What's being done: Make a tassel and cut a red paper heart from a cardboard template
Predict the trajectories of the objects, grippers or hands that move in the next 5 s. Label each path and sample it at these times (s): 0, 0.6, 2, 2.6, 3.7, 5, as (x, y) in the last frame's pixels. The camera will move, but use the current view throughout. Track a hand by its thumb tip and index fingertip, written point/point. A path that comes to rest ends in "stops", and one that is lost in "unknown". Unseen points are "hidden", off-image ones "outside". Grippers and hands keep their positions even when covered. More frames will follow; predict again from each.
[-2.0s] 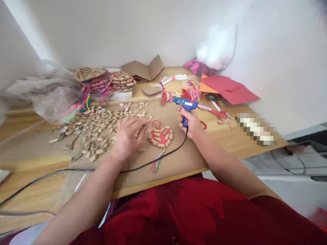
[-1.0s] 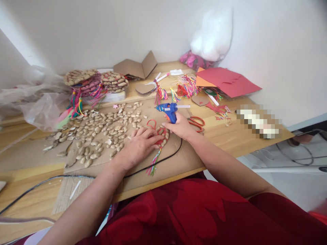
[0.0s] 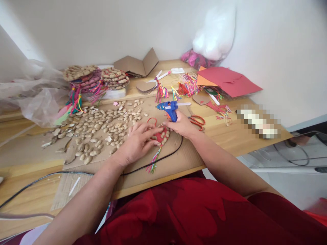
blue hot glue gun: (169, 108) (169, 108) (169, 108) (169, 108) (169, 108) (164, 114)
left hand: (158, 141)/(163, 131) (157, 140)/(166, 131) (160, 145)/(166, 137) (159, 144)/(166, 140) (160, 143)/(168, 138) (156, 141)/(157, 139)
right hand: (163, 123)/(166, 116) (163, 122)/(165, 116) (164, 122)/(166, 117) (164, 123)/(166, 116) (164, 122)/(166, 117) (162, 134)/(165, 125)

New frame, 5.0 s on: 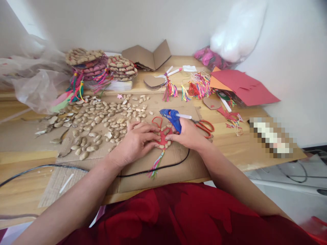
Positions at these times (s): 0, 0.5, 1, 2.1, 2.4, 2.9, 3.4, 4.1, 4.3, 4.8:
blue hot glue gun: (172, 116) (175, 112) (173, 113) (181, 107) (179, 106) (177, 108) (175, 109) (172, 102) (156, 95) (59, 98)
left hand: (161, 144)/(161, 141) (161, 145)/(160, 141) (161, 144)/(160, 141) (158, 138)/(164, 135) (168, 149)/(176, 138) (168, 148)/(179, 135) (167, 146)/(175, 136) (169, 169)/(166, 166) (162, 201)/(163, 191) (110, 218)/(117, 215)
right hand: (167, 136)/(172, 127) (166, 131)/(172, 120) (166, 131)/(171, 119) (193, 104)/(172, 113) (184, 110)/(168, 112) (181, 113)/(165, 116) (183, 115)/(166, 120) (186, 113)/(160, 114) (173, 112)/(146, 124) (73, 122)/(46, 134)

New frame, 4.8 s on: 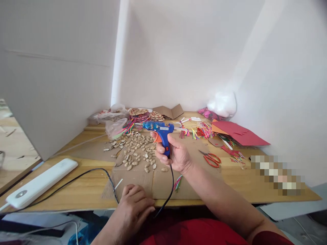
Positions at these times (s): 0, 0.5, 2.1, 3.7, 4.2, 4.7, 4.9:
blue hot glue gun: (161, 129) (131, 145) (89, 157) stops
left hand: (154, 205)/(157, 206) (131, 206)/(137, 197) outside (97, 224)/outside (125, 158)/(125, 155) (129, 153)/(127, 155) (131, 151)/(129, 153)
right hand: (168, 135)/(155, 139) (132, 153)/(130, 160) (91, 163)/(92, 156) unknown

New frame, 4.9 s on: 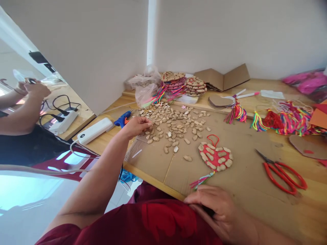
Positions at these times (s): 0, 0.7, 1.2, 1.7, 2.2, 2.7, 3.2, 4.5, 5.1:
red heart ornament with peanut shells and tassel: (216, 157) (216, 157) (216, 157) (216, 157) (216, 157) (214, 156) (221, 146) (221, 148) (224, 148)
left hand: (154, 126)/(152, 126) (152, 123)/(152, 123) (150, 128)/(152, 127) (164, 124)/(164, 120) (197, 148)/(201, 140) (204, 162)/(209, 139) (208, 148)/(213, 126) (215, 135)/(209, 133) (219, 143)/(214, 139)
right hand: (193, 207)/(186, 209) (198, 194)/(191, 197) (197, 195)/(191, 198) (199, 197)/(193, 199) (219, 172)/(210, 175) (231, 151)/(234, 151) (241, 144)/(243, 147) (245, 144)/(238, 150) (244, 144)/(238, 150)

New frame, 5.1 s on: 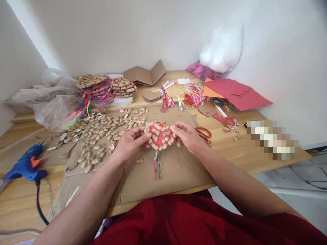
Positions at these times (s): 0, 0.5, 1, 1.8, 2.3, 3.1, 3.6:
red heart ornament with peanut shells and tassel: (160, 136) (161, 136) (160, 132) (158, 127) (158, 125) (141, 115) (138, 116)
left hand: (153, 135)/(151, 132) (155, 135)/(153, 135) (154, 134)/(154, 133) (159, 138)/(157, 132) (160, 140)/(158, 132) (142, 125)/(139, 127) (145, 128)/(140, 128)
right hand: (169, 127)/(170, 132) (171, 124)/(169, 133) (171, 123)/(169, 132) (164, 134)/(166, 136) (163, 134)/(166, 138) (176, 122)/(173, 126) (171, 130)/(168, 131)

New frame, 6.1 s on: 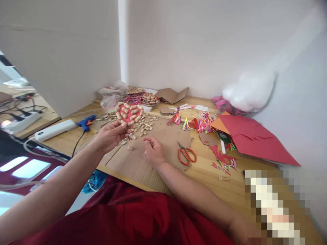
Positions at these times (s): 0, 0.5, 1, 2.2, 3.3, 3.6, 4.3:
red heart ornament with peanut shells and tassel: (129, 114) (135, 126) (148, 134) (144, 92) (153, 96) stops
left hand: (129, 123)/(129, 124) (132, 139)/(131, 139) (143, 143)/(140, 145) (149, 93)/(147, 92) (158, 103)/(156, 91) (160, 101)/(159, 89) (156, 102)/(162, 97)
right hand: (146, 141)/(143, 140) (147, 141)/(146, 139) (150, 137)/(147, 141) (143, 146)/(141, 147) stops

